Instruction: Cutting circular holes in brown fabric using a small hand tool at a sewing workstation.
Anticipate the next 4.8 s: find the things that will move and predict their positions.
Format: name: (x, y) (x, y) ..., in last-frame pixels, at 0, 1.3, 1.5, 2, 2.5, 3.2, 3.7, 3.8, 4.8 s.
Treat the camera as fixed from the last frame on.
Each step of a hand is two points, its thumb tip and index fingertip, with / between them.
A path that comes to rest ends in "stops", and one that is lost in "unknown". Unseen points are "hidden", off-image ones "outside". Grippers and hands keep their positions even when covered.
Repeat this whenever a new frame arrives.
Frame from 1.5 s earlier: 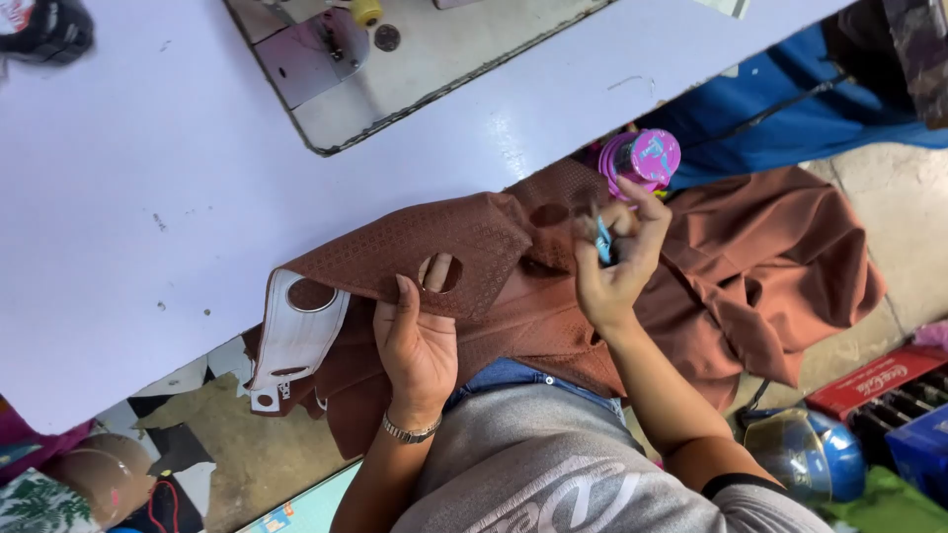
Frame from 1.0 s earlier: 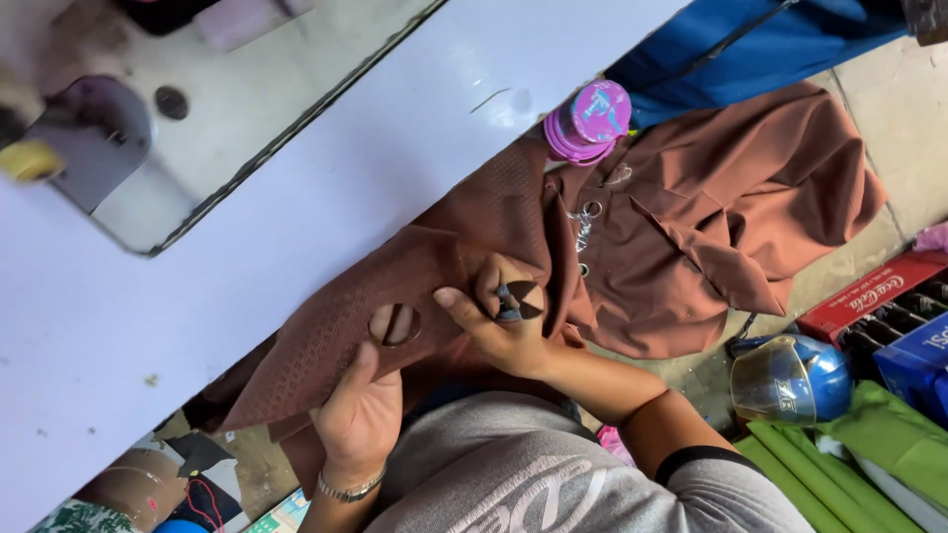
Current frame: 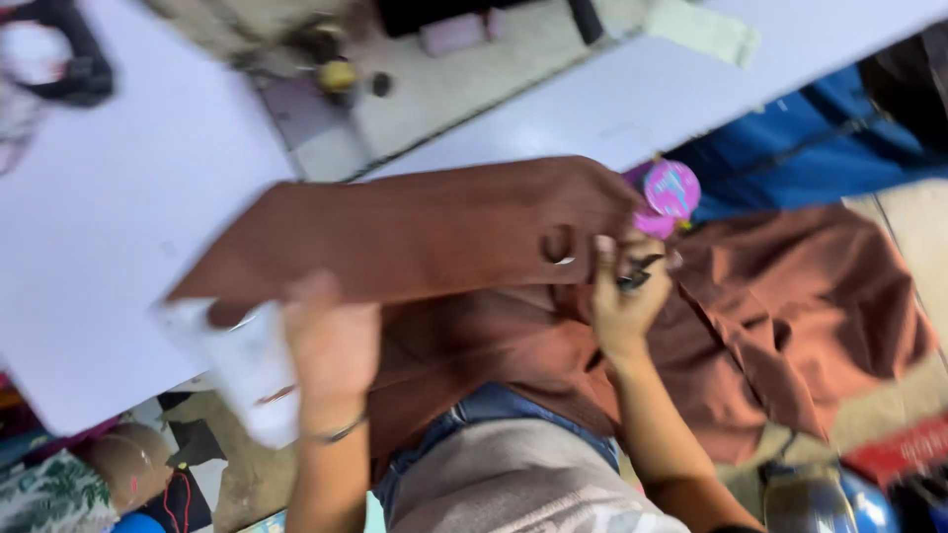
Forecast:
brown curtain fabric: (511, 281) (426, 323) (427, 328) (451, 318) (449, 323) (438, 337) (434, 344) (434, 345) (448, 345)
blue-handled thread snips: (634, 275) (452, 290) (450, 288) (452, 291) (454, 293) (451, 297) (458, 297) (455, 298) (467, 289)
left hand: (388, 277)/(376, 251) (420, 279)/(396, 264) (424, 285)/(403, 271) (416, 295)/(415, 276) (401, 298)/(420, 307) (376, 297)/(371, 264) (378, 302)/(376, 267) (378, 303)/(376, 270) (409, 309)/(415, 281)
right hand: (607, 240)/(620, 269) (452, 281)/(451, 323) (448, 284)/(452, 323) (446, 283)/(458, 326) (448, 287)/(468, 331) (434, 296)/(473, 338) (428, 306)/(495, 328) (425, 309)/(496, 326) (451, 312)/(490, 300)

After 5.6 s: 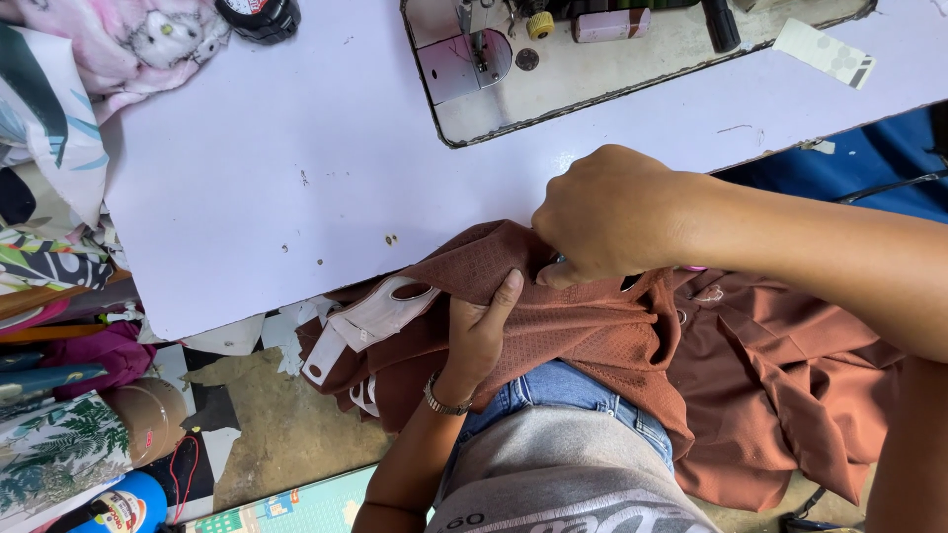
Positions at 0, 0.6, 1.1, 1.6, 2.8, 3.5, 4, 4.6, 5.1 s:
brown curtain fabric: (548, 311) (543, 312) (543, 310) (540, 309) (534, 306) (534, 304) (542, 302) (542, 293) (550, 285)
blue-handled thread snips: (560, 258) (567, 253) (564, 257) (561, 260) (563, 275) (569, 282) stops
left hand: (522, 278)/(516, 244) (508, 272)/(502, 238) (497, 267)/(488, 233) (493, 261)/(493, 233) (487, 254)/(496, 236) (484, 249)/(497, 231) (485, 250)/(484, 215) (487, 250)/(481, 215) (495, 256)/(481, 218)
right hand: (545, 277)/(586, 247) (566, 263)/(608, 229) (596, 244)/(616, 246) (571, 274)/(621, 244) (551, 293)/(590, 276) (553, 287)/(590, 292) (557, 288)/(587, 302) (554, 282)/(579, 306) (554, 282)/(569, 306)

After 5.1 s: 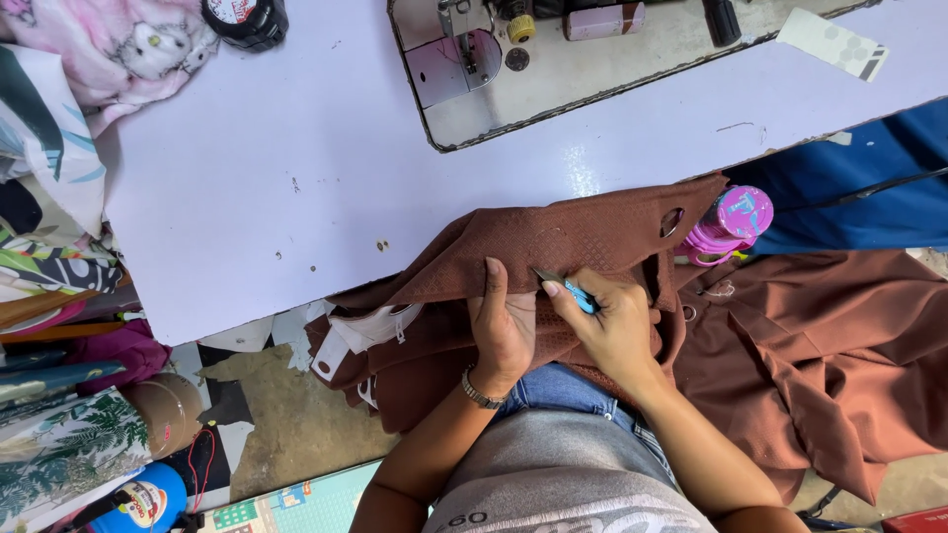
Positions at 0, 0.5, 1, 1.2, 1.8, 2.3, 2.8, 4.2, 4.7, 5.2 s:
brown curtain fabric: (548, 289) (549, 290) (544, 293) (542, 293) (539, 293) (541, 292) (542, 292) (528, 324) (538, 276) (535, 297)
blue-handled thread snips: (570, 290) (565, 290) (565, 291) (563, 291) (562, 289) (564, 291) (559, 282) (657, 370) (668, 316) (578, 292)
small brown fabric disc: (554, 249) (560, 250) (560, 257) (560, 257) (556, 260) (561, 252) (556, 261) hidden hidden (537, 354)
left hand: (491, 260)/(477, 221) (508, 261)/(492, 222) (514, 266)/(504, 226) (508, 266)/(506, 226) (510, 263)/(495, 222) (505, 260)/(491, 219) (502, 262)/(499, 223) (268, 400)/(290, 346) (422, 173)/(439, 162) (514, 249)/(491, 222)
right hand: (552, 286)/(568, 310) (553, 281)/(564, 314) (549, 279)/(556, 312) (549, 276)/(555, 312) (547, 274)/(549, 310) (550, 275)/(554, 315) (549, 270)/(543, 312) (649, 353)/(644, 316) (669, 289)/(670, 265) (578, 280)/(567, 310)

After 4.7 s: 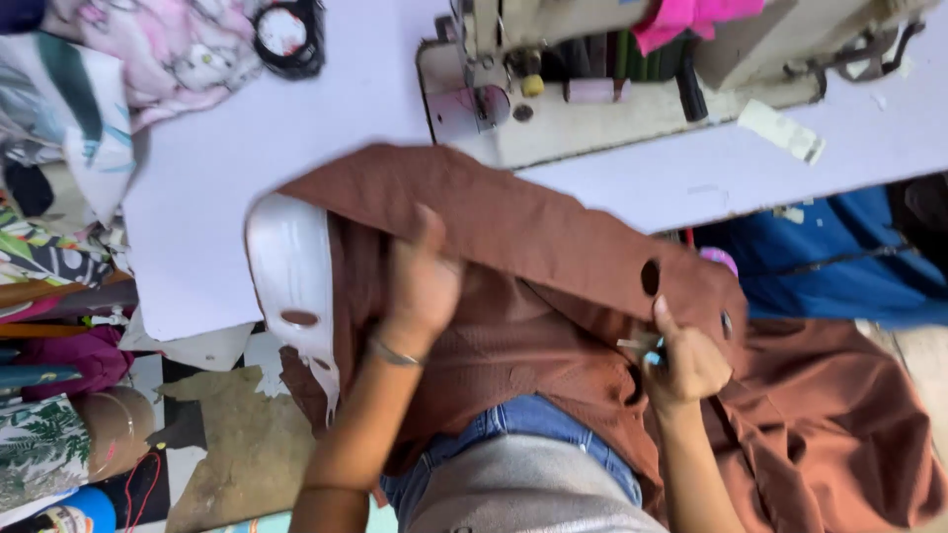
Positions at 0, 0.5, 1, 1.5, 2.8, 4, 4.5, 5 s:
brown curtain fabric: (533, 303) (529, 322) (522, 323) (525, 325) (519, 330) (528, 330) (511, 333) (509, 332)
blue-handled thread snips: (647, 351) (569, 320) (536, 301) (533, 293) (539, 294) (540, 292) (542, 281) (557, 280)
left hand: (439, 200)/(453, 194) (514, 276)/(494, 252) (516, 289)/(488, 265) (516, 288)/(484, 265) (480, 297)/(471, 275) (471, 293)/(450, 255) (477, 296)/(451, 259) (481, 298)/(457, 262)
right hand: (650, 326)/(651, 305) (570, 309)/(557, 337) (541, 294)/(530, 329) (538, 286)/(527, 323) (540, 290)/(544, 332) (538, 280)/(545, 325) (524, 275)/(559, 320) (523, 281)/(568, 314)

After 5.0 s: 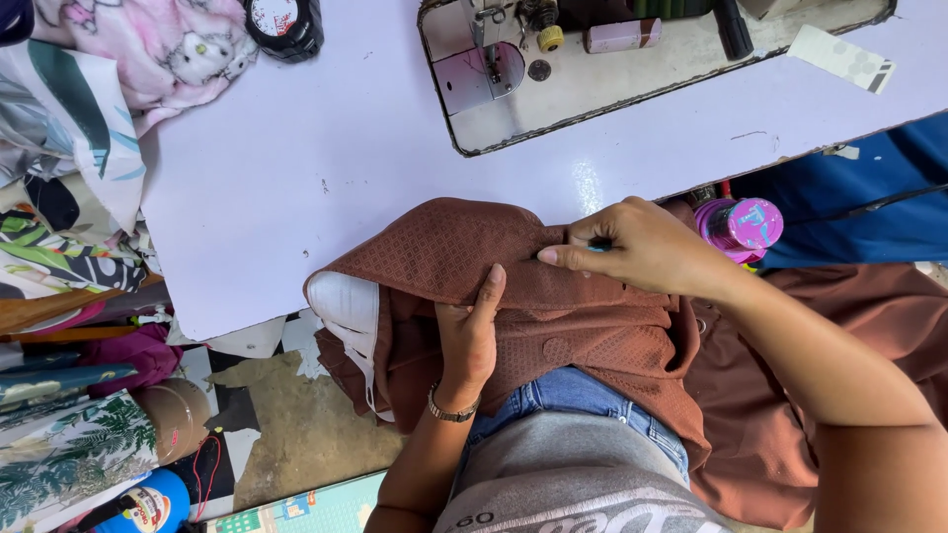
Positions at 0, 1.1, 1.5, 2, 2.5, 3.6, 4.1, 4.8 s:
blue-handled thread snips: (581, 246) (568, 248) (553, 261) (542, 273) hidden (574, 267) (576, 269) (572, 281)
left hand: (501, 270)/(473, 234) (514, 285)/(492, 246) (514, 289)/(489, 245) (497, 282)/(479, 241) (499, 285)/(484, 251) (497, 276)/(487, 243) (496, 271)/(482, 236) (490, 271)/(469, 236)
right hand: (543, 250)/(594, 281) (543, 268)/(579, 251) (541, 276)/(580, 249) (552, 280)/(592, 246) (592, 251)/(619, 260) (570, 286)/(604, 249) (566, 290)/(595, 261) (550, 292)/(592, 288)

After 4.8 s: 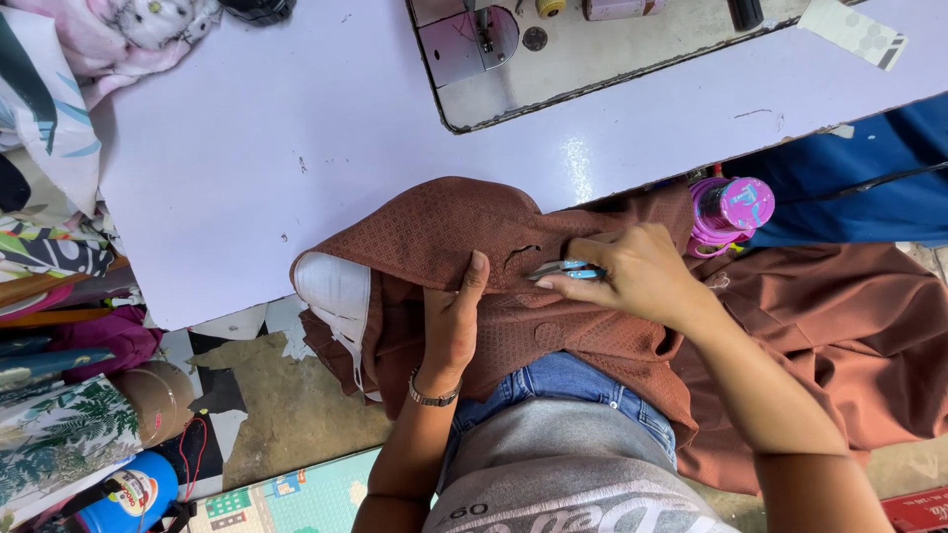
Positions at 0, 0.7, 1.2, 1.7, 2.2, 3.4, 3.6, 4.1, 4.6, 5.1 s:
brown curtain fabric: (526, 292) (511, 293) (514, 290) (518, 289) (523, 287) (528, 289) (527, 292) (530, 289) (550, 282) (550, 282)
blue-handled thread snips: (567, 269) (547, 275) (546, 280) (554, 283) (555, 279) (591, 259) (592, 265) (561, 347) (568, 335) (562, 331)
small brown fabric disc: (550, 335) (550, 335) (550, 335) (550, 335) (550, 335) (550, 335) (550, 335) (542, 324) (522, 332) (525, 328)
small brown fabric disc: hidden (512, 261) (516, 253) (529, 257) (533, 260) (569, 242) (562, 252) hidden hidden hidden
left hand: (481, 258)/(458, 220) (467, 248)/(452, 212) (470, 242)/(459, 209) (484, 241)/(477, 209) (498, 243)/(497, 212) (467, 244)/(465, 217) (471, 249)/(471, 220) (481, 247)/(478, 212) (504, 367)/(508, 335) (515, 329)/(523, 325)
right hand: (544, 282)/(587, 276) (528, 281)/(561, 286) (520, 279)/(541, 296) (530, 277)/(550, 303) (533, 274)/(551, 297) (551, 265)/(574, 239) (545, 257)/(560, 253) (555, 356)/(549, 336) (556, 338)/(557, 332) (537, 336)/(533, 328)

